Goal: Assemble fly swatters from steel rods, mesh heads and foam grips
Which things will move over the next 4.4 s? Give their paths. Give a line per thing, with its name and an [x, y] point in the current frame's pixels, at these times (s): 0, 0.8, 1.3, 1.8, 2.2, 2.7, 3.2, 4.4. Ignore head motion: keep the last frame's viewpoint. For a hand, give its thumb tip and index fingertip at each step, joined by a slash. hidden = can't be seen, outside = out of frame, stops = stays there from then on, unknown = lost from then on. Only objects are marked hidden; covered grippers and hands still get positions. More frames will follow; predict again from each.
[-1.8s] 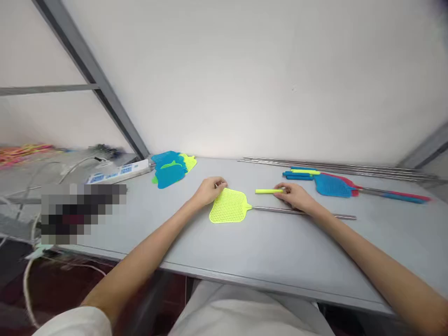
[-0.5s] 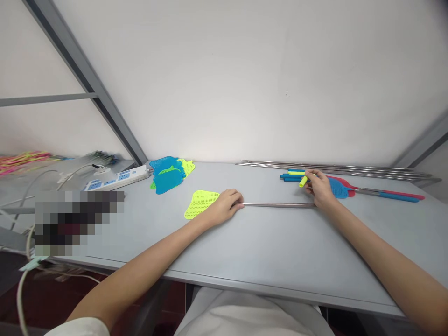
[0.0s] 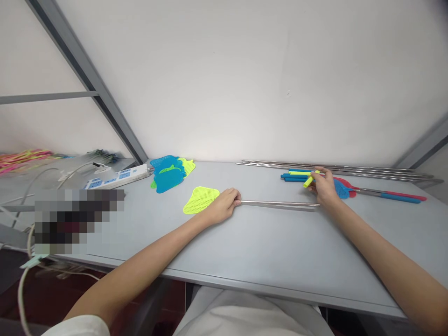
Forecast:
yellow foam grip: [311, 178] [302, 182] [307, 182] [305, 185] [305, 185] [307, 187] [307, 188] [304, 190]
right hand: [310, 172]/[315, 168] [300, 174]/[304, 172] [305, 174]/[307, 172] [301, 175]/[303, 174] [302, 176]/[303, 174] [303, 176]/[304, 174] [303, 176]/[303, 174] [300, 178]/[300, 176]

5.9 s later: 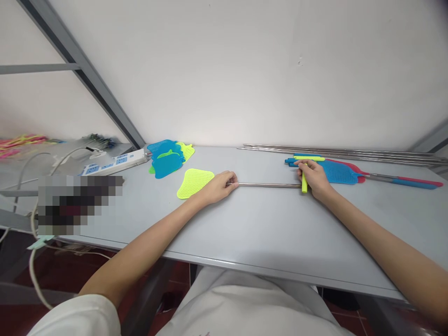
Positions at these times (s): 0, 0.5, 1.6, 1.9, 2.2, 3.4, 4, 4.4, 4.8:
yellow foam grip: [305, 180] [303, 182] [300, 184] [300, 185] [299, 186] [299, 188] stops
right hand: [299, 164]/[295, 164] [296, 166]/[292, 166] [292, 169]/[288, 170] [292, 169]/[287, 170] [291, 170]/[287, 171] [289, 171]/[284, 173] [287, 173]/[283, 176] [286, 175]/[282, 179] [285, 176]/[282, 179]

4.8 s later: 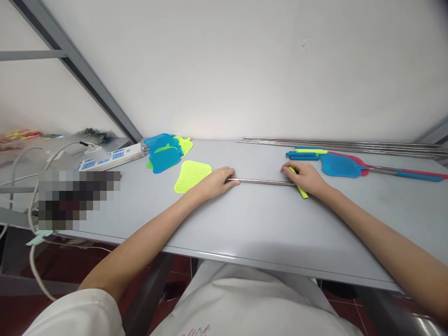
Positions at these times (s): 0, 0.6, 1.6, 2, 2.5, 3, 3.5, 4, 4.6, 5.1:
yellow foam grip: [299, 184] [299, 184] [298, 185] [298, 186] [299, 186] [299, 186] [299, 187] [299, 188] [300, 189] [299, 193]

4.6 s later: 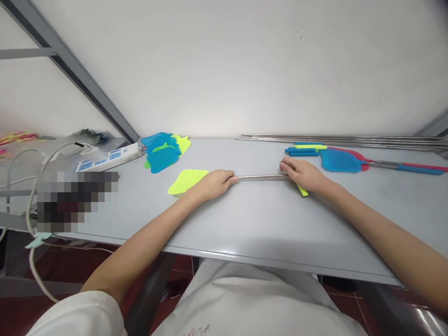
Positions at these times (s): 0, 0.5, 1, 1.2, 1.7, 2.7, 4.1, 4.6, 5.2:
yellow foam grip: [300, 186] [298, 190] [308, 171] [323, 161] [326, 160] [298, 156] stops
right hand: [282, 166]/[283, 172] [281, 168]/[282, 176] [299, 148]/[295, 155] [321, 141]/[316, 146] [326, 144]/[323, 147] [306, 148]/[306, 148] [303, 151]/[301, 149] stops

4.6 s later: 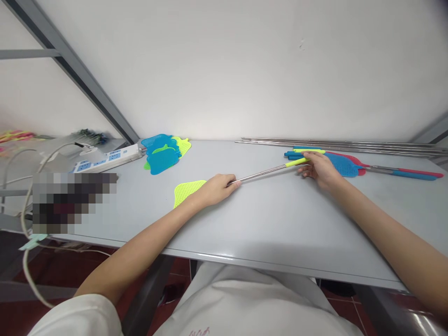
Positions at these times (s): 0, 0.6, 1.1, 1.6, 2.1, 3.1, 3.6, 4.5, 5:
right hand: [303, 155]/[301, 154] [302, 155]/[300, 156] [301, 156]/[298, 156] [301, 156]/[298, 157] [299, 157]/[296, 159] stops

